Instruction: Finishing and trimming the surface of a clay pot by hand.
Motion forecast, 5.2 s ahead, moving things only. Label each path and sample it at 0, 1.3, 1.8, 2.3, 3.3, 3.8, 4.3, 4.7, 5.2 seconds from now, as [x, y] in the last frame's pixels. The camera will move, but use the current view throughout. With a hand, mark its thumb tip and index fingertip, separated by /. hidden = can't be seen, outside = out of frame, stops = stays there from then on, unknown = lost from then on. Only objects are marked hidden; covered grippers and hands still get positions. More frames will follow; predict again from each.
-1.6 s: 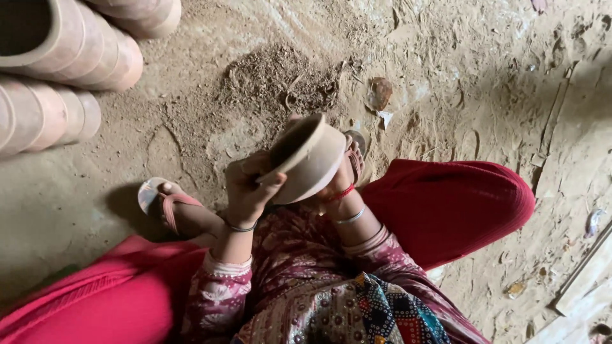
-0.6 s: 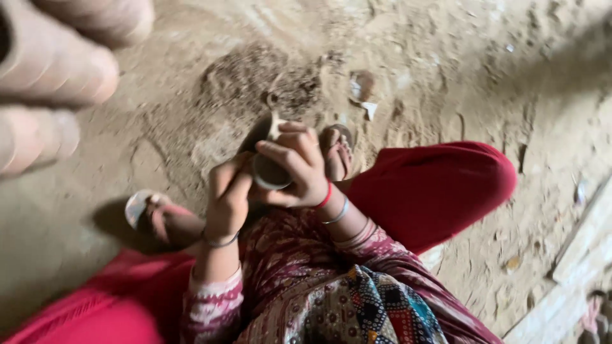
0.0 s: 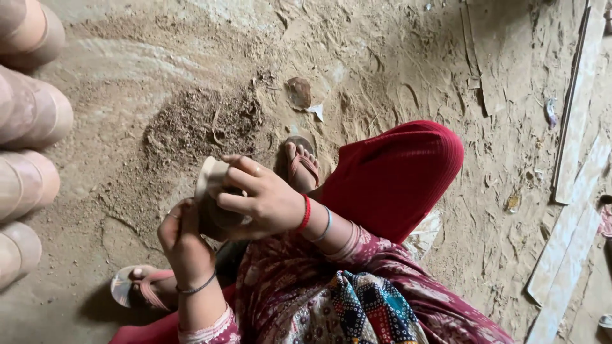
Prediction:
small clay pot: [216, 199] [184, 202] [198, 204] [229, 204] [206, 189] [207, 184] [201, 179] [190, 185] [201, 189]
metal ring scraper: [228, 207] [234, 206] [227, 215] [233, 203] [225, 161] [223, 156] [224, 155] [197, 177] [188, 168]
left hand: [184, 205]/[199, 206] [148, 213]/[169, 213] [155, 208]/[175, 198] [201, 200]/[219, 198] [181, 186]/[170, 183] [191, 186]/[175, 185] [200, 189]/[168, 189] [206, 195]/[165, 194] [206, 198]/[191, 206]
right hand: [228, 234]/[219, 198] [234, 232]/[219, 196] [222, 242]/[205, 202] [235, 218]/[214, 184] [224, 151]/[212, 147] [223, 145]/[215, 146] [218, 162]/[218, 144] [193, 183]/[188, 158] [193, 170]/[183, 166]

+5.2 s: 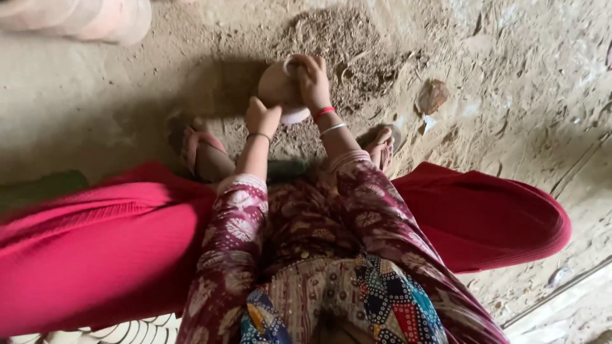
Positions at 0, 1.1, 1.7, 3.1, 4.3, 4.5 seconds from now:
small clay pot: [282, 92] [281, 103] [284, 99] [341, 98] [302, 80] [324, 87]
metal ring scraper: [293, 66] hidden [309, 109] [362, 51] [374, 111] [342, 139]
left hand: [279, 104]/[260, 98] [287, 119]/[256, 83] [283, 104]/[246, 87] [328, 87]/[323, 71] [260, 66]/[278, 53] [275, 72]/[294, 60]
right hand: [296, 72]/[290, 60] [271, 91]/[265, 79] [307, 108]/[315, 97] [359, 63]/[351, 34] [364, 112]/[376, 89] [323, 136]/[355, 109]

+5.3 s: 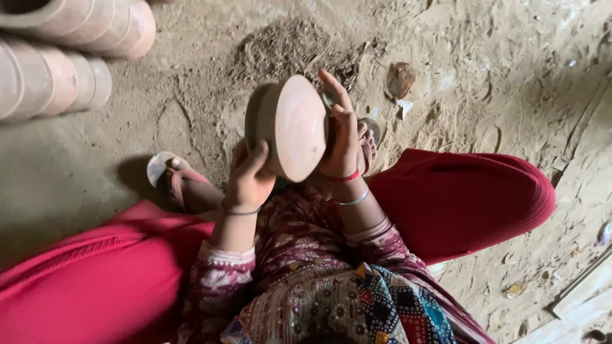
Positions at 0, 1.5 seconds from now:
small clay pot: [289, 128] [268, 136]
metal ring scraper: [330, 119] [316, 123]
left hand: [258, 146]/[271, 123] [282, 191]/[282, 134]
right hand: [340, 105]/[326, 72] [322, 144]/[309, 94]

